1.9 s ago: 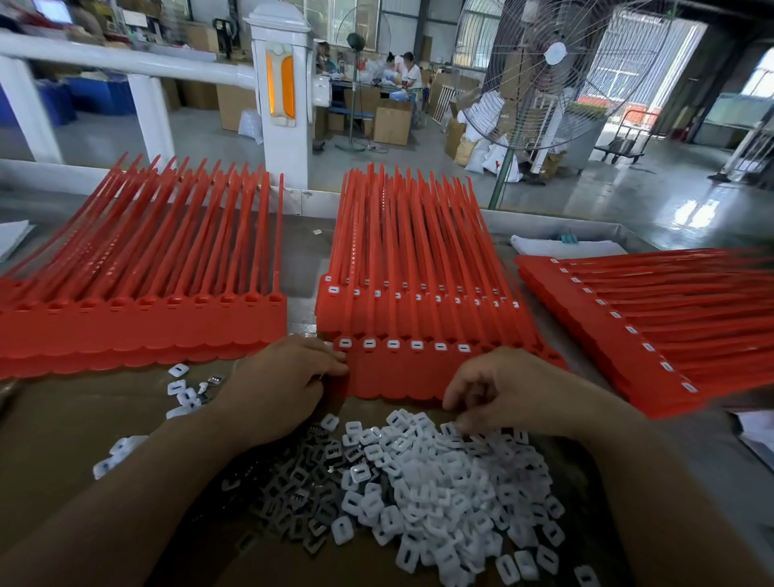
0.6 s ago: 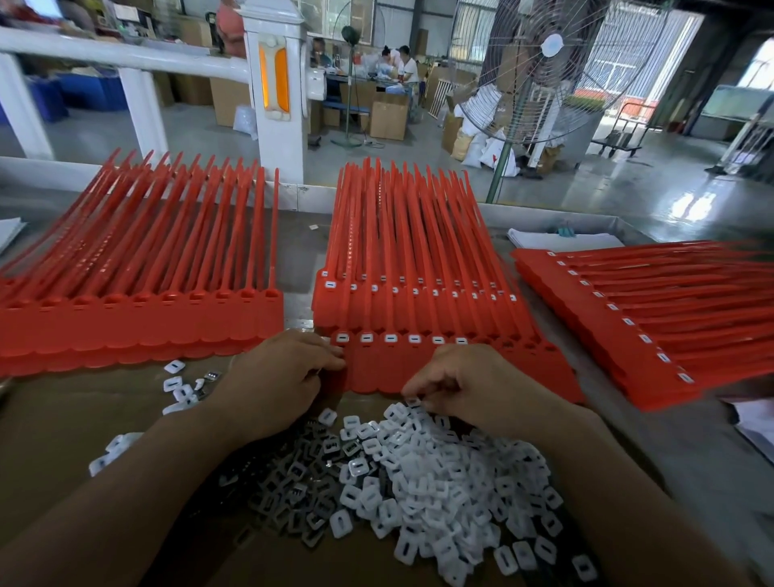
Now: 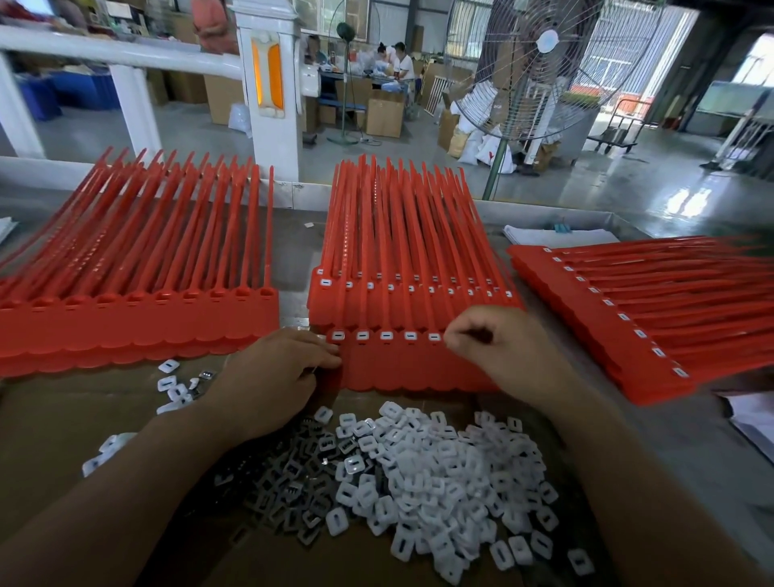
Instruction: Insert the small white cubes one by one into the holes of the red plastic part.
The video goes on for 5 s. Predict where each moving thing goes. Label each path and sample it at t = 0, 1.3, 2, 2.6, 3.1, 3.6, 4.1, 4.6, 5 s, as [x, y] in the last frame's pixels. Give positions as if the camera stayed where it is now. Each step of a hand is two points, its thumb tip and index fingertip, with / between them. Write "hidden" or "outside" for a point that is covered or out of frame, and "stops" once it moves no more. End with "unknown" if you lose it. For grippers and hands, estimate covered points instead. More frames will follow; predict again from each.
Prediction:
small white cube: hidden hidden hidden hidden hidden hidden [459, 436] [458, 389] [520, 320]
right hand: [444, 336]/[438, 342] [468, 342]/[466, 332] [478, 332]/[472, 326] [477, 411]/[477, 400] [452, 470]/[432, 427] [444, 449]/[439, 432] [443, 429]/[448, 427] [451, 397]/[440, 384] [511, 315]/[517, 314]

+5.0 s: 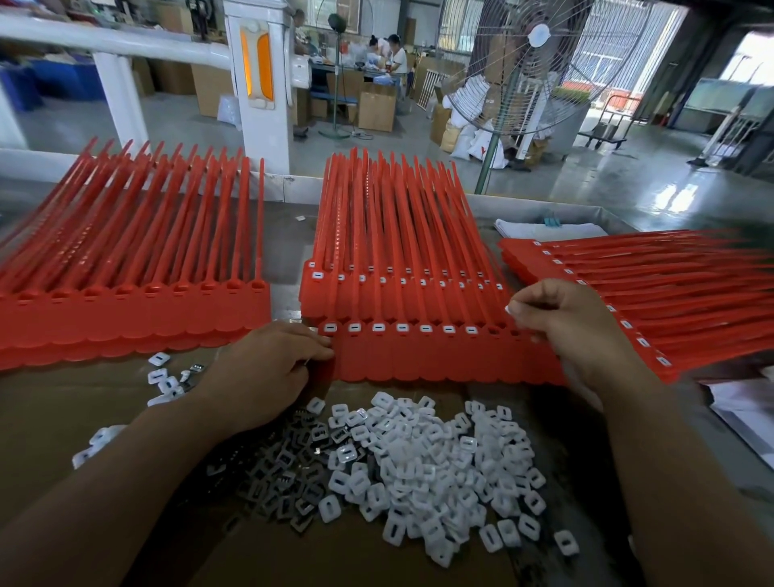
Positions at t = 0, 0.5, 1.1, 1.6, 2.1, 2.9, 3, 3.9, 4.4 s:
small white cube: [510, 310] [498, 319] [491, 336] stops
right hand: [502, 306]/[507, 304] [495, 314]/[493, 312] [490, 332]/[486, 333] [486, 334]/[485, 332] [483, 335]/[490, 322] [488, 333]/[492, 328] [497, 331]/[491, 326] [455, 417]/[445, 402] [453, 421]/[448, 411]

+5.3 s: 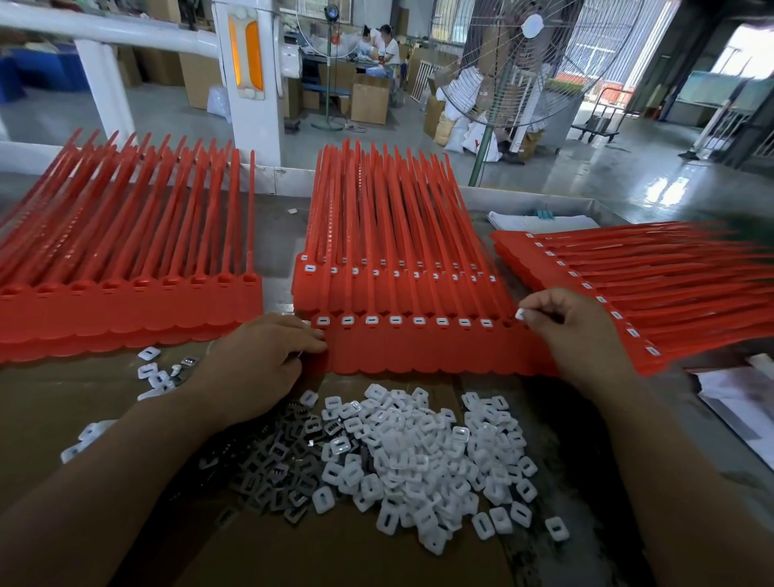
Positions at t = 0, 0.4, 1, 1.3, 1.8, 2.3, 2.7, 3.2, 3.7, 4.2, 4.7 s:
small white cube: [521, 315] [509, 325] [505, 327] [503, 328] [502, 329] [503, 329] [505, 327] stops
small white cube: hidden hidden hidden hidden hidden hidden hidden hidden [448, 417] [456, 365] [496, 323]
right hand: [518, 311]/[514, 307] [509, 317]/[501, 319] [503, 323]/[496, 322] [498, 327]/[493, 317] [497, 329]/[496, 322] [500, 324]/[499, 320] [506, 321]/[499, 318] [461, 368]/[455, 358] [437, 428]/[426, 407] [444, 356]/[453, 360] [483, 334]/[481, 315]

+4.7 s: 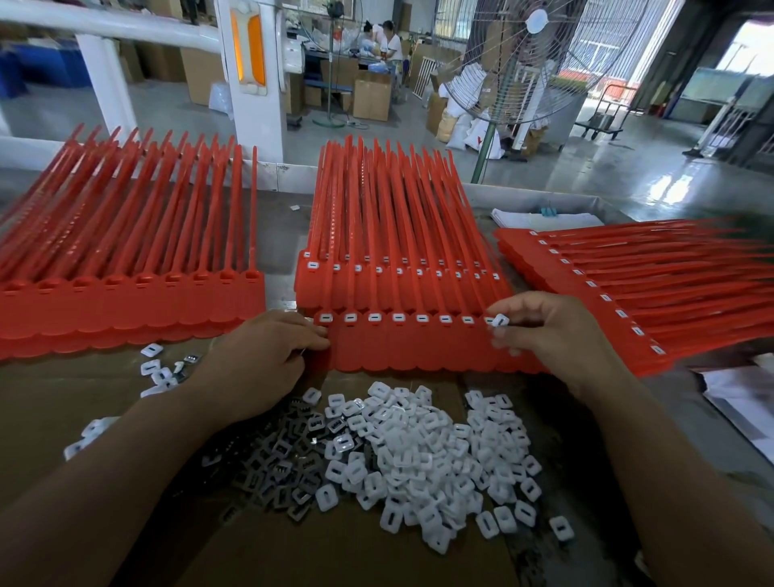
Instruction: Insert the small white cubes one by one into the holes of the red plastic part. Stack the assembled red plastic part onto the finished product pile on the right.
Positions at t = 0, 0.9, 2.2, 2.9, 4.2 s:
red plastic seal strip: [410, 311] [410, 311] [413, 311] [413, 313] [412, 265]
small white cube: [467, 320] [467, 320] [465, 322] [465, 322] [446, 275]
small white cube: [487, 320] [487, 320] [487, 323] [488, 322] [471, 273]
small white cube: [510, 322] [510, 322] [510, 324] [511, 321] [495, 272]
small white cube: [499, 321] [532, 321] hidden hidden [519, 271]
left hand: [292, 345]/[333, 329] [294, 343]/[335, 325] [291, 342]/[331, 322] [288, 330]/[318, 311] [293, 283]/[313, 242]
right hand: [487, 331]/[485, 312] [535, 314]/[528, 313] [528, 317]/[540, 292] [535, 310]/[538, 298] [511, 285]/[521, 254]

